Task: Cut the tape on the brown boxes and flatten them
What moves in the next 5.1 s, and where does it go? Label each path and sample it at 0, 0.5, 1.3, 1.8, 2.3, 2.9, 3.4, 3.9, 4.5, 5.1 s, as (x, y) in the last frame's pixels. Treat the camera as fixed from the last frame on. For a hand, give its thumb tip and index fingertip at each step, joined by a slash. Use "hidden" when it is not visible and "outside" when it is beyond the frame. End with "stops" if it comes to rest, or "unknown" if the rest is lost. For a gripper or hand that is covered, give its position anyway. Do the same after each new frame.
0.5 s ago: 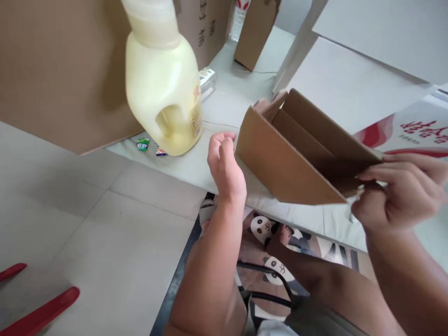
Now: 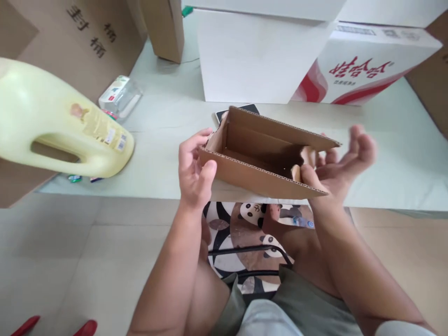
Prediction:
brown cardboard box: (265, 157) (263, 162) (266, 167) (262, 166) (259, 166) (252, 150) (276, 137) (277, 147) stops
left hand: (215, 165)/(207, 138) (236, 147)/(240, 145) (239, 147)/(244, 138) (234, 147)/(246, 137) (232, 145)/(243, 137) (198, 138)/(209, 137) (238, 146)/(251, 161) (257, 165)/(253, 167) (272, 175)/(277, 161) (272, 172)/(281, 159)
right hand: (302, 167)/(347, 137) (324, 168)/(323, 146) (345, 171)/(306, 169) (333, 159)/(317, 152) (325, 171)/(317, 146) (310, 183)/(329, 159) (321, 166)/(319, 150) (314, 174)/(310, 148) (315, 171)/(299, 152) (304, 170)/(304, 167)

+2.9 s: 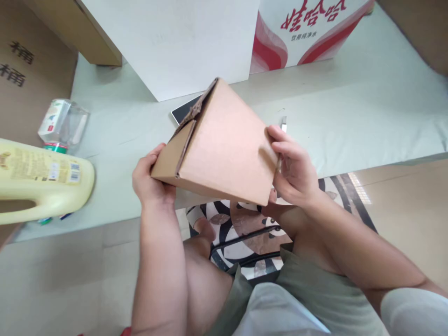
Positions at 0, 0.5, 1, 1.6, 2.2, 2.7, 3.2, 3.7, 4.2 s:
brown cardboard box: (218, 145) (241, 123) (246, 134) (238, 136) (238, 137) (242, 135) stops
white utility knife: (283, 127) (283, 127) (283, 127) (283, 127) (288, 140) (324, 148) (303, 199) (296, 192) (302, 194)
left hand: (143, 153)/(158, 147) (194, 148)/(218, 158) (222, 161)/(223, 163) (220, 177)/(231, 156) (217, 175)/(231, 154) (232, 178)/(236, 154) stops
right hand: (267, 173)/(270, 147) (276, 151)/(273, 133) (268, 163)/(260, 134) (268, 160)/(251, 141) (277, 151)/(279, 148) (324, 163)/(308, 161) (291, 205)/(284, 214) (289, 199)/(280, 206) (291, 205)/(287, 207)

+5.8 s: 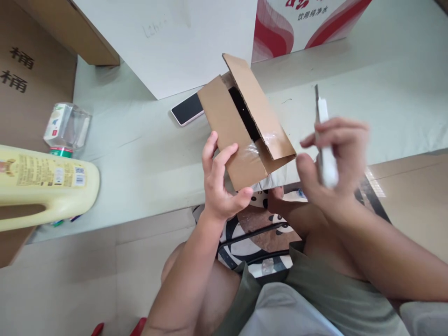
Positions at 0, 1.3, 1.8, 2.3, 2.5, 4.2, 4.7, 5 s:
brown cardboard box: (245, 126) (238, 122) (233, 123) (234, 120) (232, 120) (209, 139) (213, 138) (217, 136)
white utility knife: (324, 140) (289, 144) stops
left hand: (254, 196)/(238, 148) (196, 159)/(192, 149) (192, 152)/(198, 149) unknown
right hand: (298, 163)/(310, 154) (265, 156)/(263, 143) (261, 158)/(267, 141) (264, 151)/(281, 133) (263, 151)/(280, 137) (294, 128)/(292, 142) (299, 121)/(302, 133) (299, 120)/(298, 129)

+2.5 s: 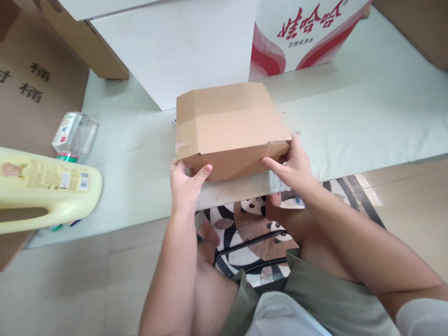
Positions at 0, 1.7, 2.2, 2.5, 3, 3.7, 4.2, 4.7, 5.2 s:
brown cardboard box: (231, 131) (210, 148) (214, 147) (217, 145) (230, 131) (309, 69) (361, 28) stops
brown cardboard box: (89, 41) (89, 41) (89, 41) (89, 41) (89, 41) (89, 41) (89, 41) (89, 41) (44, 109)
left hand: (211, 164)/(198, 162) (156, 160)/(168, 168) (169, 167)/(171, 167) (165, 157)/(172, 155) (150, 156)/(170, 155) (172, 157)/(175, 164) (168, 160)/(174, 164) (127, 178)/(138, 182) (96, 196)/(99, 204)
right hand: (259, 159)/(275, 146) (287, 138)/(286, 151) (291, 133)/(295, 143) (291, 132)/(291, 140) (277, 152)/(282, 156) unknown

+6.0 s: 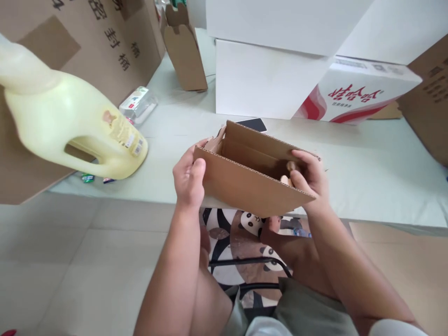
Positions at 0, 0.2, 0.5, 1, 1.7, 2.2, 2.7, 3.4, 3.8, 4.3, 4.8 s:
brown cardboard box: (253, 173) (256, 172) (269, 169) (265, 174) (266, 171) (249, 159) (285, 158) (278, 157) (272, 156) stops
white utility knife: (314, 178) (314, 178) (314, 178) (314, 178) (314, 178) (314, 178) (314, 178) (314, 178) (314, 178) (314, 178) (365, 182)
left hand: (199, 156)/(208, 143) (213, 149)/(225, 165) (249, 146)/(240, 143) (250, 156)/(242, 138) (233, 153)/(242, 148) (209, 150)/(213, 144) (236, 155)/(237, 164) (262, 173)/(256, 186) (268, 176)/(273, 156) (271, 179)/(279, 163) (271, 179)/(281, 162)

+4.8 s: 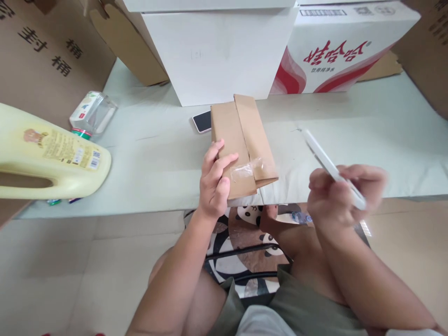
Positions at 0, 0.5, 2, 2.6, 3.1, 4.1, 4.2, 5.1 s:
brown cardboard box: (243, 149) (241, 150) (246, 149) (248, 150) (248, 143) (242, 139) (243, 141) (246, 143)
white utility knife: (333, 169) (311, 203) (298, 201) (308, 212) (347, 181) hidden hidden hidden
left hand: (226, 180)/(238, 157) (230, 181)/(241, 158) (239, 180)/(243, 159) (241, 179)/(243, 158) (268, 197)/(243, 153) (209, 165)/(188, 143) (209, 163)/(196, 148) (219, 160)/(204, 153)
right hand: (335, 182)/(330, 181) (307, 213)/(307, 197) (290, 205)/(292, 213) (300, 208)/(298, 217) (324, 210)/(310, 199) (268, 178)/(267, 157) (266, 177)/(270, 157) (272, 169)/(282, 155)

